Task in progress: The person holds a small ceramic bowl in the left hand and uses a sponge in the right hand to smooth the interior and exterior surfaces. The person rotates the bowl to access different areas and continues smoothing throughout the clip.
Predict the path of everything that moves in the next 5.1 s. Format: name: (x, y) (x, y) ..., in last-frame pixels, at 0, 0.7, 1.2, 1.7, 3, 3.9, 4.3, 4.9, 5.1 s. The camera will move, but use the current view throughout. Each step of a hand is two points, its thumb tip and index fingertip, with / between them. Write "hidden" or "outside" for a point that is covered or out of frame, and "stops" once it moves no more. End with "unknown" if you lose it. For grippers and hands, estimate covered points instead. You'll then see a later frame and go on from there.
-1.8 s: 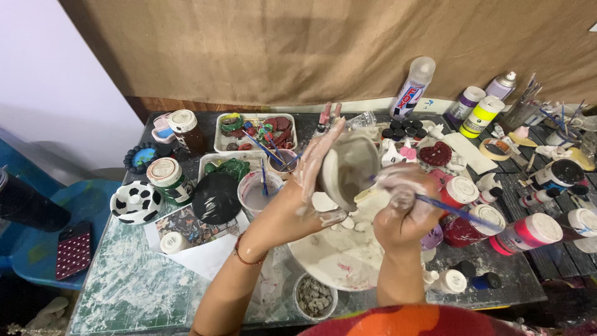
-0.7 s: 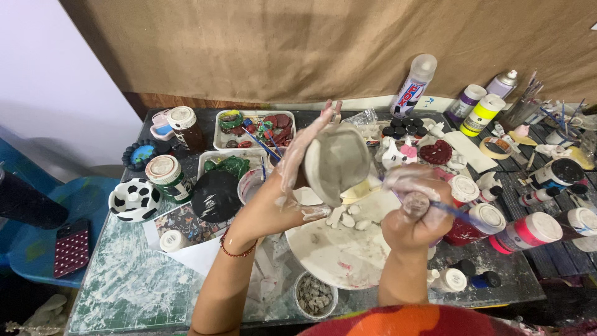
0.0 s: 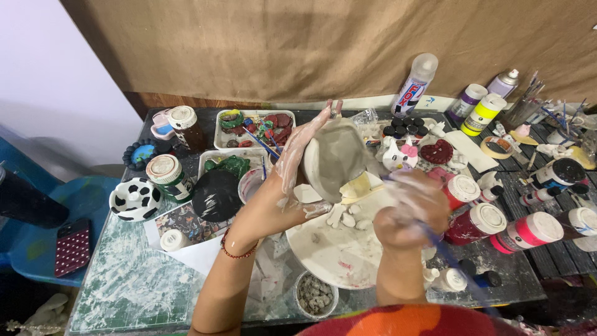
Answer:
small gray clay bowl: (335, 160) (340, 167) (347, 184) (347, 193) (368, 184) (384, 201) (383, 203) (390, 211) (396, 213)
blue-handled paintbrush: (431, 235) (419, 209) (423, 225) (445, 211) (519, 309) hidden hidden hidden hidden
small clear spray bottle with white top: (429, 276) (429, 276) (429, 276) (429, 276) (429, 276) (429, 276) (429, 268) (489, 263) (478, 263)
left hand: (337, 208)/(326, 117) (334, 223)/(324, 117) (330, 241)/(339, 130) (321, 243)/(348, 146) (344, 159)/(390, 162) (364, 172)/(404, 179) (365, 176)/(401, 183) (375, 182)/(415, 188) (377, 180)/(418, 187)
right hand: (403, 207)/(402, 188) (390, 187)/(375, 180) (389, 190)/(376, 181) (387, 187)/(379, 183) (496, 302)/(486, 296) (398, 291)/(424, 247) (402, 276)/(418, 253) (425, 281)/(471, 257) (412, 274)/(449, 257)

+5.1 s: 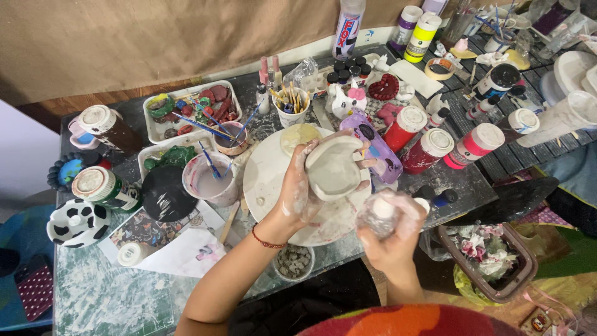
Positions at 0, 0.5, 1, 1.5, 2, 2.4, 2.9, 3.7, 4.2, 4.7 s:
small gray clay bowl: (335, 167) (338, 169) (339, 171) (335, 169) (334, 168) (333, 166) (330, 165) (328, 161) (325, 166) (301, 156)
small clear spray bottle with white top: (381, 216) (367, 240) (373, 231) (374, 234) (373, 240) (375, 240) (378, 235) (376, 229) (390, 217) (374, 216)
left hand: (307, 138)/(352, 133) (310, 137)/(360, 138) (316, 140)/(361, 139) (314, 138)/(361, 141) (312, 137)/(361, 140) (309, 137)/(354, 138) (313, 139)/(348, 128) (323, 142)/(350, 124) (316, 144)/(344, 129) (279, 136)/(300, 126)
right hand: (366, 221)/(393, 196) (357, 259)/(381, 219) (364, 243)/(388, 208) (360, 243)/(389, 209) (359, 245)/(393, 224) (359, 243)/(391, 220) (372, 238)/(398, 217) (369, 241)/(394, 217) (385, 225)/(418, 208) (367, 225)/(398, 213)

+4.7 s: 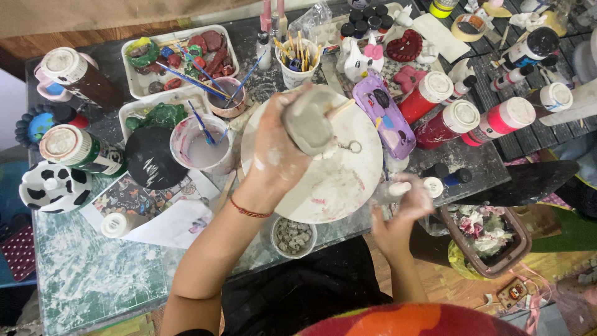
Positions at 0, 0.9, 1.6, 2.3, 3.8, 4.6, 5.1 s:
small gray clay bowl: (311, 119) (229, 86) (178, 53) (193, 85) (232, 97) (240, 106) (233, 96)
small clear spray bottle with white top: (392, 192) (374, 197) stops
round pale yellow sponge: (302, 96) (297, 95) outside (316, 17) (350, 31) (337, 38) (345, 31)
left hand: (286, 95)/(312, 84) (191, 67)/(221, 50) (89, 39)/outside (105, 59)/(214, 38) (177, 57)/(269, 50) (184, 55)/(273, 57) (167, 62)/(243, 44)
right hand: (376, 198)/(413, 188) (284, 113)/(299, 93) (382, 37)/outside (374, 44)/outside (353, 35)/(376, 18) (358, 29)/(367, 19) (374, 29)/outside

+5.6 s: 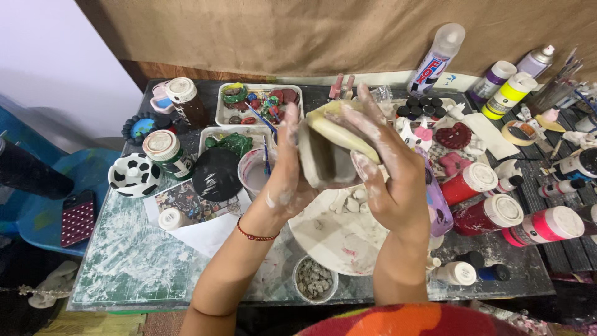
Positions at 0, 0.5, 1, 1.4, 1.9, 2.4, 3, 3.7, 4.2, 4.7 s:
small gray clay bowl: (324, 152) (319, 150) (321, 142) (320, 143) (314, 133) (316, 137) (307, 131) (296, 147) (291, 147) (287, 141)
round pale yellow sponge: (344, 130) (337, 129) (343, 151) (340, 132) (335, 159) (341, 133) (367, 173) (294, 159) (314, 176) (361, 160)
left hand: (285, 114)/(345, 111) (313, 122)/(339, 117) (316, 127)/(343, 120) (309, 123)/(336, 112) (317, 130)/(320, 93) (309, 135)/(323, 96) (290, 134)/(307, 82) (251, 161)/(273, 109) (261, 168)/(281, 118) (246, 145)/(264, 103)
right hand: (361, 151)/(353, 112) (349, 159)/(340, 117) (349, 174)/(341, 145) (340, 158)/(334, 122) (348, 173)/(341, 139) (345, 154)/(341, 112) (410, 183)/(378, 147) (315, 184)/(312, 153) (350, 177)/(333, 153) (401, 152)/(393, 123)

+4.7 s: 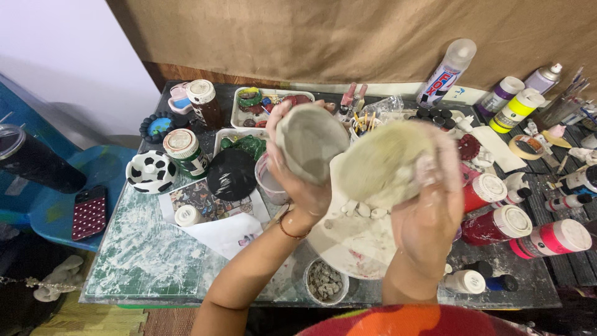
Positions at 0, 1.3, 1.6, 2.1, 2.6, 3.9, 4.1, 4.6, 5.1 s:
small gray clay bowl: (312, 143) (322, 145) (308, 141) (338, 146) (305, 137) (301, 134) (299, 130) (335, 146) (320, 136)
round pale yellow sponge: (387, 164) (365, 140) (371, 172) (403, 126) (356, 151) (353, 157) (373, 178) (399, 134) (375, 176)
left hand: (275, 145)/(292, 106) (294, 137)/(320, 85) (272, 137)/(299, 82) (308, 124)/(344, 87) (260, 130)/(295, 77) (262, 128)/(286, 75) (257, 124)/(287, 75) (304, 129)/(337, 81) (287, 123)/(314, 76)
right hand: (429, 157)/(420, 129) (389, 156)/(375, 134) (403, 184)/(392, 165) (429, 149)/(416, 118) (383, 165)/(363, 143) (383, 175)/(367, 157) (410, 185)/(381, 171) (423, 152)/(413, 114) (409, 181)/(384, 159)

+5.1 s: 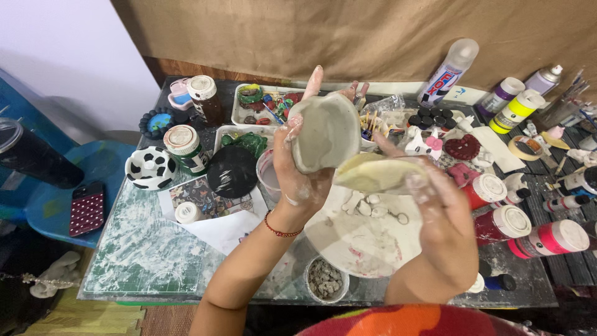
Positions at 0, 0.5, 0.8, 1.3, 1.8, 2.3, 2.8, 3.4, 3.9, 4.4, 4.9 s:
small gray clay bowl: (325, 133) (330, 141) (328, 139) (338, 133) (344, 141) (357, 155) (356, 151) (362, 156) (359, 151) (344, 143) (358, 147)
round pale yellow sponge: (380, 175) (359, 125) (360, 136) (365, 153) (424, 149) (408, 131) (408, 124) (415, 130) (455, 127) (388, 124) (391, 124)
left hand: (292, 120)/(319, 73) (325, 130)/(333, 76) (331, 135)/(332, 82) (336, 137)/(331, 85) (338, 135)/(349, 89) (356, 143)/(372, 104) (368, 151)/(369, 104) (371, 151)/(379, 109) (359, 139)/(373, 105) (335, 123)/(355, 92) (359, 141)/(363, 92)
right hand: (414, 180)/(389, 157) (359, 150)/(364, 112) (350, 163)/(361, 124) (355, 183)/(354, 146) (437, 167)/(444, 136) (413, 144)/(439, 125) (373, 150)/(391, 117) (394, 142)/(402, 132) (429, 137)/(413, 130) (396, 152)/(363, 123) (385, 153)/(371, 119)

